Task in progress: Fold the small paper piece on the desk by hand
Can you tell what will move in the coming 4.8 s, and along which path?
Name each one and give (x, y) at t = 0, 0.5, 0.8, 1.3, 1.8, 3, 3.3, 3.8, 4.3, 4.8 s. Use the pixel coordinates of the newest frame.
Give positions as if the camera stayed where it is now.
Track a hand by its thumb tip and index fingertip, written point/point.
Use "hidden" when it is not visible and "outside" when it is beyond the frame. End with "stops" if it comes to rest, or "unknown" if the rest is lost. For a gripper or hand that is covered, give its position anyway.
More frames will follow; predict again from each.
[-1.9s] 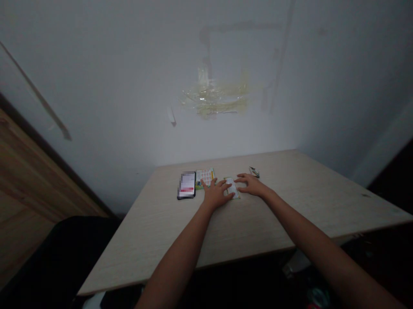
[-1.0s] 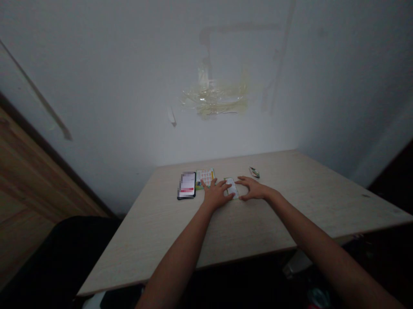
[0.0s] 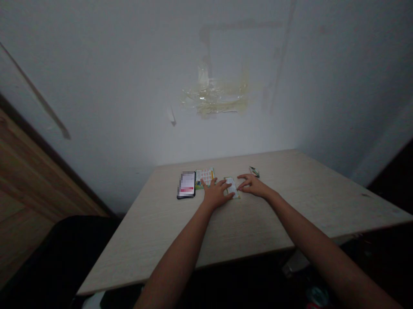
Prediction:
right hand: (240, 190)/(239, 189) (238, 185)/(237, 183) (237, 182)/(236, 182) (236, 179)/(234, 178) (235, 179)/(233, 176) (236, 187)/(235, 180) (237, 190)/(235, 181) (239, 195)/(235, 182) (240, 200)/(235, 183) (238, 198)/(233, 184)

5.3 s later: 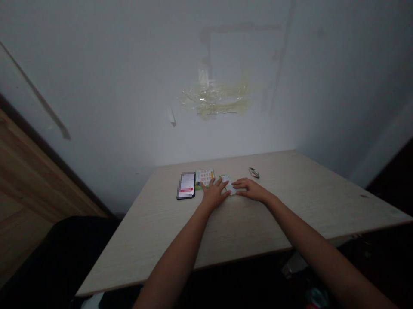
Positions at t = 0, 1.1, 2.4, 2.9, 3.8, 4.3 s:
right hand: (235, 194)/(232, 189) (233, 190)/(232, 190) (242, 187)/(236, 182) (238, 196)/(234, 184) (238, 198)/(234, 184) (238, 190)/(235, 185)

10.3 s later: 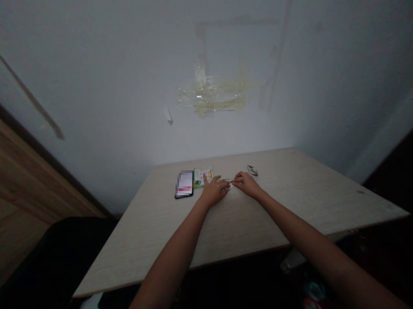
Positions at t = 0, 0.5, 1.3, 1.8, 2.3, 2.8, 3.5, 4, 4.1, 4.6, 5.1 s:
right hand: (233, 184)/(231, 182) (232, 183)/(231, 182) (238, 185)/(234, 184) (237, 185)/(234, 185) (239, 183)/(236, 183) (240, 181)/(238, 181) (237, 185)/(234, 185) (236, 187)/(233, 187) (236, 188)/(232, 188) (234, 190)/(231, 191) (237, 187)/(233, 187)

